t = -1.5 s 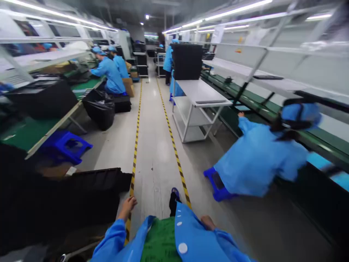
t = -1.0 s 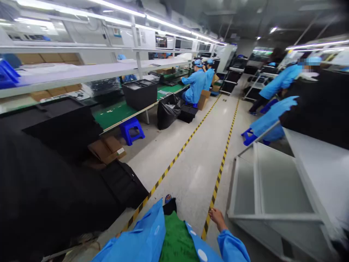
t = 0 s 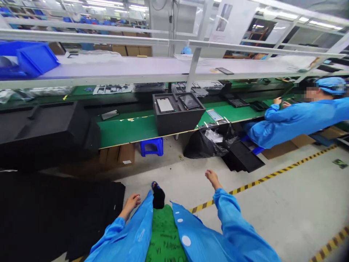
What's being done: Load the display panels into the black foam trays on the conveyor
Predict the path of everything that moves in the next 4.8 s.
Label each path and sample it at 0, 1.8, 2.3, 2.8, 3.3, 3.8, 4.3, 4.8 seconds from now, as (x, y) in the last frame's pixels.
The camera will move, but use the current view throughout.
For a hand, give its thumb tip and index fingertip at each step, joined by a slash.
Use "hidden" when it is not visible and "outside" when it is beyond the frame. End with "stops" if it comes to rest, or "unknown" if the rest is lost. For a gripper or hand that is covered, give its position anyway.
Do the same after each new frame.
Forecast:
dark glossy display panel: (110, 114) (115, 108) (150, 101) (164, 105) (163, 104) (152, 93) (152, 93) hidden
black two-compartment foam tray: (35, 121) (35, 121) (35, 121) (35, 121) (35, 121) (35, 121) (49, 106) (141, 110)
left hand: (138, 195)/(140, 195) (117, 141)/(119, 145) (126, 130)/(129, 134) (133, 133)/(135, 136) (135, 132)/(136, 135) unknown
right hand: (204, 172)/(204, 172) (119, 107)/(119, 108) (155, 101)/(158, 100) (170, 105)/(172, 103) (163, 110)/(168, 105) (87, 117)/(83, 111) (62, 109)/(61, 113) (172, 109)/(168, 109)

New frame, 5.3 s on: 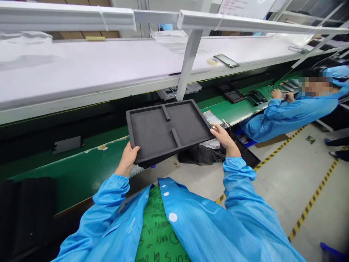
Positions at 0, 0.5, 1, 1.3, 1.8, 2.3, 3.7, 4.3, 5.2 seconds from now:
black two-compartment foam tray: (171, 128) (172, 126) (154, 134) stops
dark glossy display panel: (68, 145) (68, 145) (68, 145) (97, 135) (106, 130) hidden (183, 120) (182, 118) (183, 124)
left hand: (138, 147)/(138, 139) (142, 149)/(138, 139) (109, 169)/(116, 164) (71, 200)/(85, 196) unknown
right hand: (209, 130)/(208, 124) (205, 122)/(205, 118) (110, 158)/(106, 150) (91, 144)/(85, 139) (99, 137)/(93, 133) (88, 130)/(88, 129) (189, 116)/(190, 112) (178, 129)/(183, 119) (222, 137)/(222, 132)

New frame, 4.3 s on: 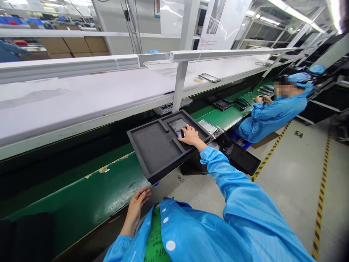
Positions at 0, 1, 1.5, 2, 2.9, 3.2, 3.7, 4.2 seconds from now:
clear protective film sheet: (207, 127) (207, 127) (207, 127) (210, 127) (207, 125) (208, 126) (214, 128) (230, 142)
left hand: (147, 191)/(147, 189) (188, 183)/(184, 184) unknown
right hand: (178, 139)/(181, 129) (220, 141)/(218, 137) (208, 137)/(210, 130) (210, 136)/(211, 129) (211, 131)/(208, 131) (212, 132)/(207, 130) (219, 133)/(213, 132) (234, 155)/(230, 153)

